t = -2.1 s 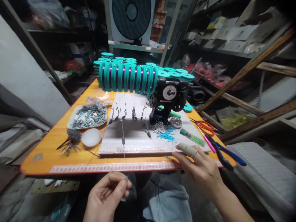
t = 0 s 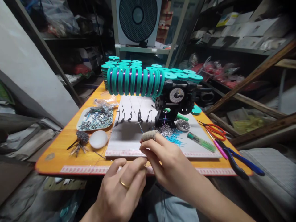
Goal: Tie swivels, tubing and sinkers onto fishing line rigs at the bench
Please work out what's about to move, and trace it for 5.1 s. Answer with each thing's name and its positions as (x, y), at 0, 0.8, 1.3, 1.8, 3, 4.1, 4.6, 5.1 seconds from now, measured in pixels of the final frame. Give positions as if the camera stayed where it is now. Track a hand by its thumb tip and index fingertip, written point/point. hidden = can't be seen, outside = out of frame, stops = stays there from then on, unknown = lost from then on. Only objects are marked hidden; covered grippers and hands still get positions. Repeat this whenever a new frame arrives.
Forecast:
fishing line rig with sinker and blue tubing: (142, 129) (135, 148) (129, 145) (136, 149) (144, 145) (145, 147) (153, 138) (151, 145)
left hand: (139, 172)/(149, 173) (139, 179)/(149, 183) (152, 177)/(150, 184) (162, 180)/(158, 189) (152, 176)/(147, 185) (152, 178)/(148, 187) (149, 185)/(159, 191) (150, 178)/(150, 187)
right hand: (149, 152)/(141, 154) (154, 174)/(143, 176) (163, 174)/(158, 168) (180, 197)/(166, 191) (158, 180)/(155, 192) unknown

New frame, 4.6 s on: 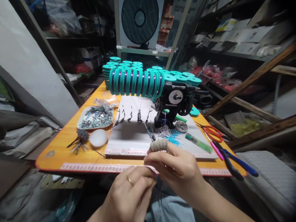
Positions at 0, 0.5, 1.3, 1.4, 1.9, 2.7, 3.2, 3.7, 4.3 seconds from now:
fishing line rig with sinker and blue tubing: (152, 138) (150, 144) (150, 147) (150, 141) (149, 144) (149, 143) (147, 145) (152, 145) (148, 143)
left hand: (147, 182)/(157, 188) (149, 176)/(148, 184) (148, 177)/(151, 184) (146, 182)/(157, 186) (152, 177)/(146, 189) (153, 176)/(147, 189) (152, 180)/(150, 190) (147, 179)/(151, 189) (139, 174)/(147, 179)
right hand: (155, 160)/(147, 162) (153, 175)/(152, 182) (154, 168)/(149, 175) (154, 164)/(148, 170) (150, 191)/(149, 191) (150, 191)/(153, 192) (160, 174)/(151, 175) (157, 181)/(153, 187) (156, 176)/(144, 172)

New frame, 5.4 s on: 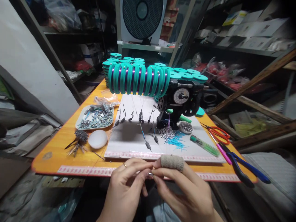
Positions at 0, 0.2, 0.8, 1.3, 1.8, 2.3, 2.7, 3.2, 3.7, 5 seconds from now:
fishing line rig with sinker and blue tubing: (148, 145) (149, 146) (149, 147) (148, 147) (148, 146) (149, 146) (149, 146) (149, 147) (148, 145) (140, 149)
small metal swivel: (150, 175) (146, 173) (149, 178) (149, 177) (147, 177) (147, 176) (147, 175) (147, 174) (146, 176) (135, 182)
left hand: (149, 169)/(156, 166) (144, 174)/(158, 170) (142, 167)/(141, 156) (153, 178)/(150, 176) (150, 178)/(149, 176) (148, 176)/(152, 171) (146, 177)/(156, 173) (130, 173)/(130, 178) (130, 185)/(137, 182) unknown
right hand: (160, 176)/(153, 173) (156, 177)/(150, 174) (159, 179)/(153, 178) (158, 180)/(152, 179) (156, 178)/(149, 177) (154, 181)/(147, 169) (155, 178)/(148, 172) (155, 177)/(150, 174) (157, 182)/(151, 176) (149, 191)/(138, 182)

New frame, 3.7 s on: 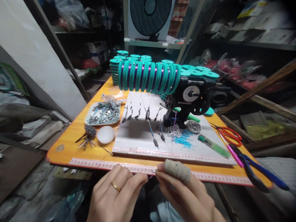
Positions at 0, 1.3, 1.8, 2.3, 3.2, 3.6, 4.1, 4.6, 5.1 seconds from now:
fishing line rig with sinker and blue tubing: (155, 142) (148, 146) (153, 146) (151, 147) (151, 146) (150, 147) (148, 151) (139, 149) (140, 149)
small metal swivel: (153, 172) (143, 177) (148, 180) (147, 181) (146, 182) (147, 185) (138, 187) (129, 190) (137, 185)
right hand: (164, 179)/(158, 173) (156, 187)/(146, 177) (160, 186)/(150, 180) (159, 188)/(148, 179) (161, 189)/(150, 181) (160, 187)/(151, 183) (148, 198)/(144, 203) (137, 182)/(134, 187) (140, 181)/(138, 186)

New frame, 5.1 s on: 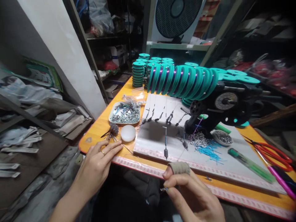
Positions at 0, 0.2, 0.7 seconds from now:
left hand: (110, 154)/(122, 145) (113, 161)/(126, 148) (126, 178)/(136, 178)

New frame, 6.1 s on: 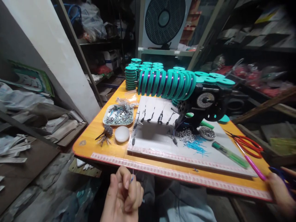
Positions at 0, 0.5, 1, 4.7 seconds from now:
fishing line rig with sinker and blue tubing: (134, 142) (148, 140) (148, 137) (137, 147)
left hand: (115, 172)/(125, 194) (113, 165)/(127, 187) (124, 150)/(136, 172) (150, 188)/(150, 191)

